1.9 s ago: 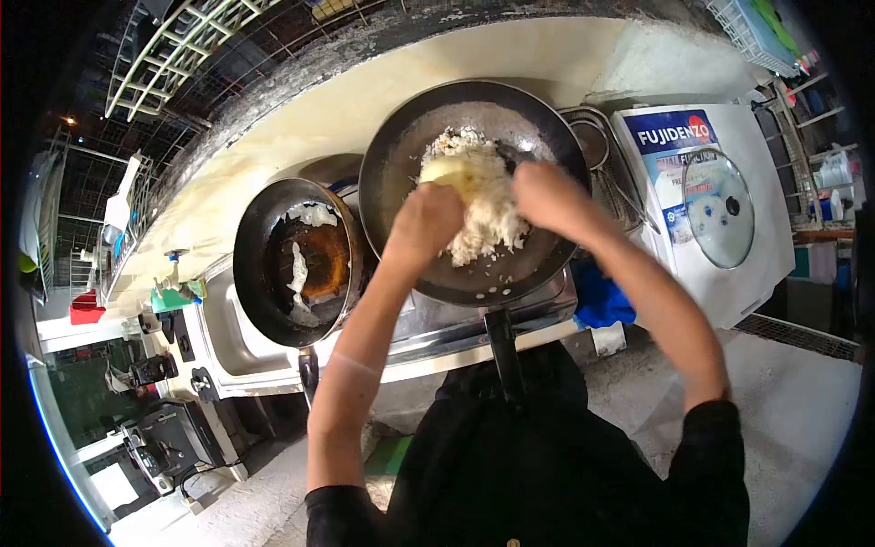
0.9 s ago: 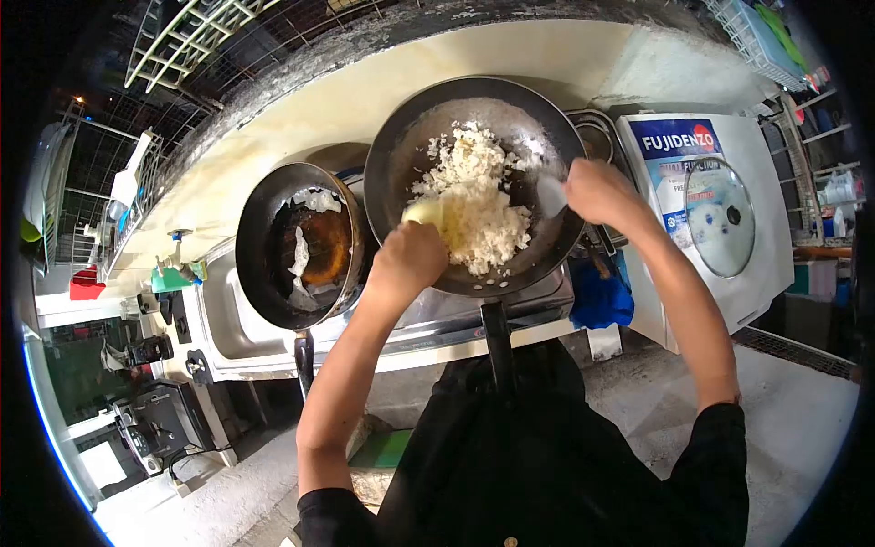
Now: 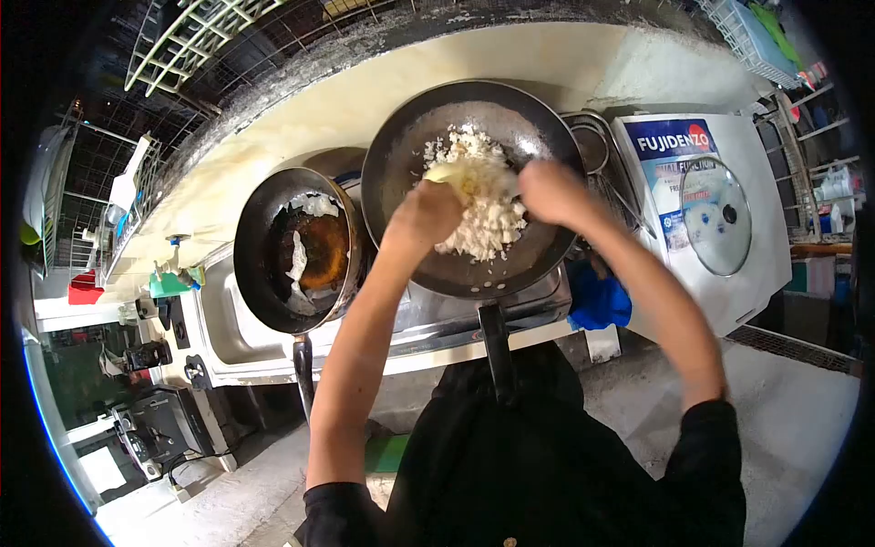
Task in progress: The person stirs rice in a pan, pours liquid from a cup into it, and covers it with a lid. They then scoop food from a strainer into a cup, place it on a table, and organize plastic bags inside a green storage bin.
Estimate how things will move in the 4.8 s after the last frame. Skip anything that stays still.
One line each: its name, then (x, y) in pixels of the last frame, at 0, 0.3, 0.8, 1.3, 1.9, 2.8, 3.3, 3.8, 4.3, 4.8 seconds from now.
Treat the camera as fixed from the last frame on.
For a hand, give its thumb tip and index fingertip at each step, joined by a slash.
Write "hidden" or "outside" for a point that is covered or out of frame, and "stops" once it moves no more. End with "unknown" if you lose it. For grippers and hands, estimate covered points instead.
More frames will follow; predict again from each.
yellow measuring cup: (450, 179) (455, 163) (403, 248) (427, 278) (439, 219) (430, 203) (455, 225) (425, 220) (420, 221) (417, 229)
white rice paddle: (507, 182) (499, 163) (487, 207) (494, 240) (452, 215) (498, 166) (476, 216) (445, 213) (448, 217) (469, 185)
left hand: (442, 209)/(433, 210) (449, 196)/(434, 196) (419, 277)/(413, 279) (423, 296)/(429, 308) (431, 220)/(434, 229) (412, 219)/(436, 238) (427, 234)/(453, 254) (405, 242)/(431, 252) (402, 247)/(434, 255) (397, 238)/(421, 253)
right hand: (529, 190)/(535, 195) (527, 179)/(529, 185) (519, 215)/(520, 218) (542, 225)/(540, 230) (467, 247)/(467, 243) (524, 199)/(518, 195) (515, 228)/(501, 243) (489, 217)/(477, 234) (491, 232)/(477, 254) (508, 196)/(503, 209)

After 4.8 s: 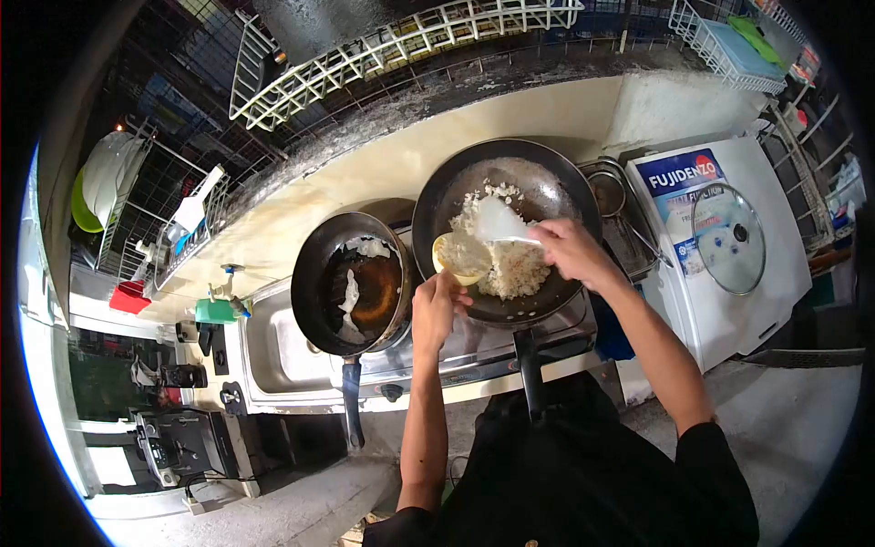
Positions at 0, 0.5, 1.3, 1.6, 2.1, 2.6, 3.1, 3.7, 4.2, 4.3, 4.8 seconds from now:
yellow measuring cup: (461, 257) (472, 259) (471, 247) (467, 243) (469, 223) (497, 214) (619, 384) hidden hidden hidden hidden
white rice paddle: (502, 223) (498, 235) (487, 237) (492, 246) (550, 212) (550, 281) hidden hidden hidden hidden hidden
left hand: (444, 268)/(463, 282) (458, 271)/(474, 283) (450, 265)/(474, 283) (448, 264)/(474, 278) (467, 234)/(476, 249) (474, 224)/(466, 224) outside/(591, 538) outside outside outside unknown
right hand: (532, 230)/(530, 242) (526, 269)/(522, 261) (523, 242)/(517, 262) (531, 242)/(527, 263) (570, 225)/(570, 238) (563, 306)/(566, 300) (574, 489)/(574, 492) outside outside outside unknown

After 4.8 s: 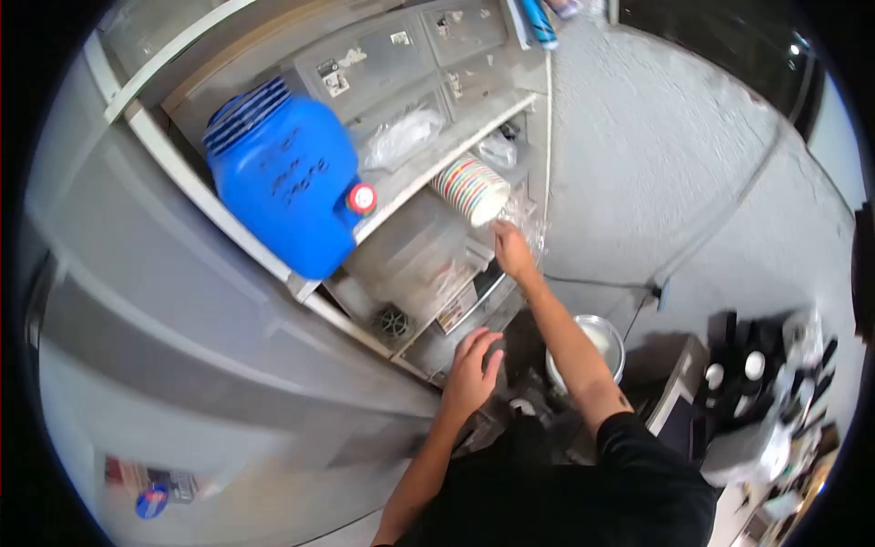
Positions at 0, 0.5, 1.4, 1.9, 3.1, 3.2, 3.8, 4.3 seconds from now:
green paper cup: (489, 205) (502, 200) (509, 188) (513, 198) (564, 302) (566, 302) (580, 314) (575, 324)
clear plastic sleeve: (524, 223) (524, 223) (524, 223) (524, 223) (542, 232) (522, 221) (496, 191) (489, 190)
left hand: (501, 354)/(498, 334) (479, 186)/(483, 172) (499, 189)/(504, 176) (485, 185)/(494, 176) (523, 234)/(526, 218) (528, 235)/(530, 222) (488, 171)/(479, 169) (533, 221)/(525, 199)
right hand: (497, 234)/(489, 224) (483, 212)/(491, 190) (491, 200)/(495, 203) (510, 222)/(515, 221) (582, 273)/(572, 274) (585, 274)/(575, 275) (599, 287)/(591, 287) (590, 295)/(582, 297)

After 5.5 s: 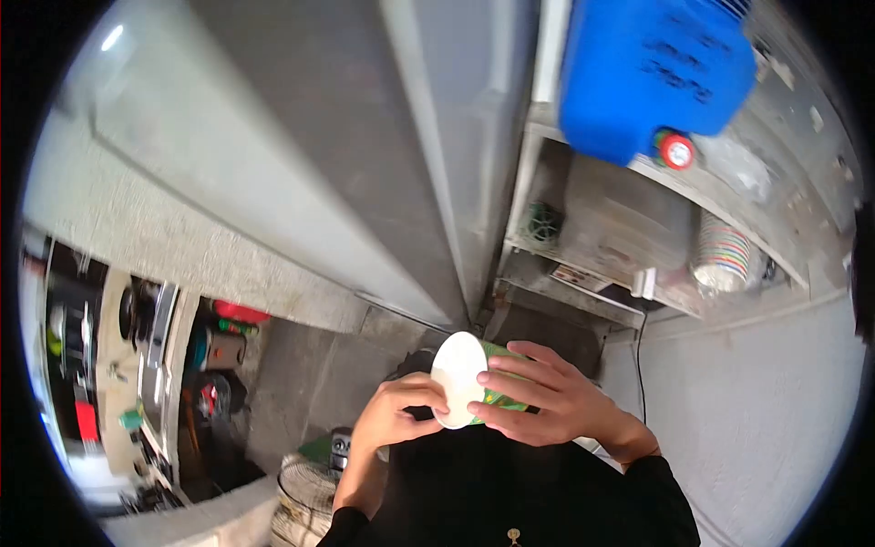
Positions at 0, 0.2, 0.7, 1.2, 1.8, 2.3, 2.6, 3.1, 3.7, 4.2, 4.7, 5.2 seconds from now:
yellow measuring cup: hidden hidden hidden (140, 258) (140, 258) (140, 255) (148, 256) (141, 251) (177, 186) (194, 173) (142, 221) (144, 267)
green paper cup: (476, 380) (376, 374) (244, 359) (180, 332) (183, 295) (192, 239) (200, 219) (197, 192) (192, 182) (196, 178) (213, 183) (193, 183)
left hand: (445, 420)/(443, 407) (364, 422)/(358, 413) (251, 386)/(244, 385) (182, 347)/(175, 349) (142, 301)/(138, 296) (138, 267)/(138, 269) (144, 266)/(144, 267) (135, 256)/(137, 257) (163, 190)/(165, 194) (182, 181)/(181, 177) (133, 223)/(138, 224) (138, 262)/(136, 267)
right hand: (496, 420)/(478, 407) (433, 423)/(405, 429) (459, 358)/(462, 355) (274, 321)/(283, 311) (175, 291)/(178, 291) (184, 241)/(187, 236) (188, 220)/(195, 212) (190, 188)/(195, 186) (188, 170)/(191, 174) (192, 164)/(194, 169) (208, 175)/(212, 179) (184, 177)/(189, 176)

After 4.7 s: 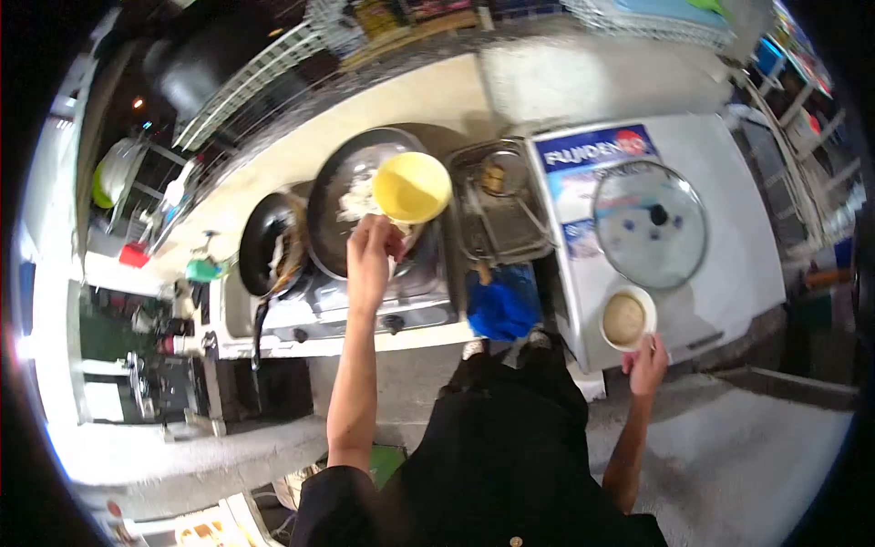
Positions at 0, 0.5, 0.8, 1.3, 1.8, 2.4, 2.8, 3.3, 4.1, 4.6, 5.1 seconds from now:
yellow measuring cup: (412, 189) (350, 219) stops
white rice paddle: (391, 255) (391, 255) (391, 249) (374, 212) (377, 201) (377, 201) hidden hidden hidden hidden hidden
glass lid with black knob: (649, 224) (649, 224) (649, 224) (649, 224) (648, 223) (468, 149) (349, 210) (376, 204) stops
metal mesh strainer: (503, 174) (503, 174) (503, 174) (503, 174) (503, 174) (503, 174) (503, 174) (502, 172) (499, 171) (590, 198) (653, 304)
fried food pieces: (494, 178) (494, 178) (494, 178) (494, 178) (494, 178) (494, 178) (494, 178) (491, 176) (486, 174) (574, 206) (639, 316)
left hand: (385, 220)/(399, 234) (339, 230)/(329, 230) (393, 269)/(376, 280) (347, 233)/(339, 247) (492, 293)/(486, 293) (340, 355)/(340, 357) (320, 371)/(322, 372) (310, 344)/(313, 347) (342, 361)/(343, 362) (574, 357)/(562, 294) (633, 345)/(630, 286)
right hand: (646, 333)/(639, 335) (623, 297)/(626, 287) (510, 303)/(514, 294) (611, 273)/(611, 268) (644, 214)/(659, 198) (452, 138)/(463, 115) (329, 202)/(342, 179) (403, 163)/(417, 160) (529, 206)/(535, 211) (663, 268)/(662, 272) (711, 369)/(713, 368)

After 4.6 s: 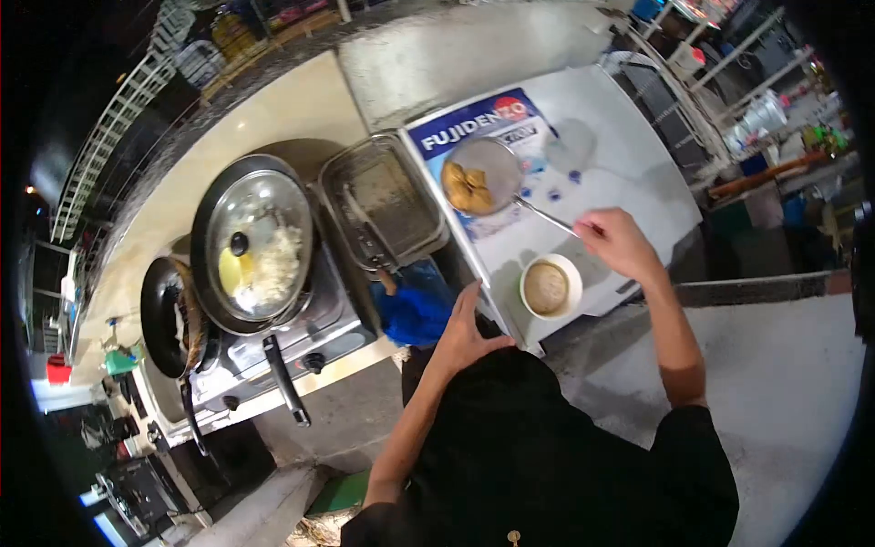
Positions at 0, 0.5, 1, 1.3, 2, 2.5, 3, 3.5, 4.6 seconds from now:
green paper cup: (550, 287) (551, 287) (552, 284) (555, 280) (555, 280) (555, 280) (549, 287) (399, 534) outside
metal mesh strainer: (481, 176) (575, 266) (573, 253) (579, 215) (373, 174) (373, 174) (373, 174) hidden hidden
fried food pieces: (466, 189) (563, 280) (551, 288) (553, 288) (553, 288) (553, 288) (554, 293) (401, 533) hidden
left hand: (509, 342)/(476, 283) (566, 311)/(545, 254) (564, 314)/(541, 252) (520, 315)/(499, 272) (423, 369)/(406, 355) (557, 324)/(577, 245) (531, 309)/(577, 292) (375, 538)/(422, 544) outside
right hand: (579, 230)/(579, 234) (656, 312)/(656, 310) (665, 311)/(663, 290) (664, 274)/(663, 269) (406, 248)/(423, 249) (581, 370)/(579, 387) (435, 482)/(440, 475) (385, 539)/(378, 529) outside

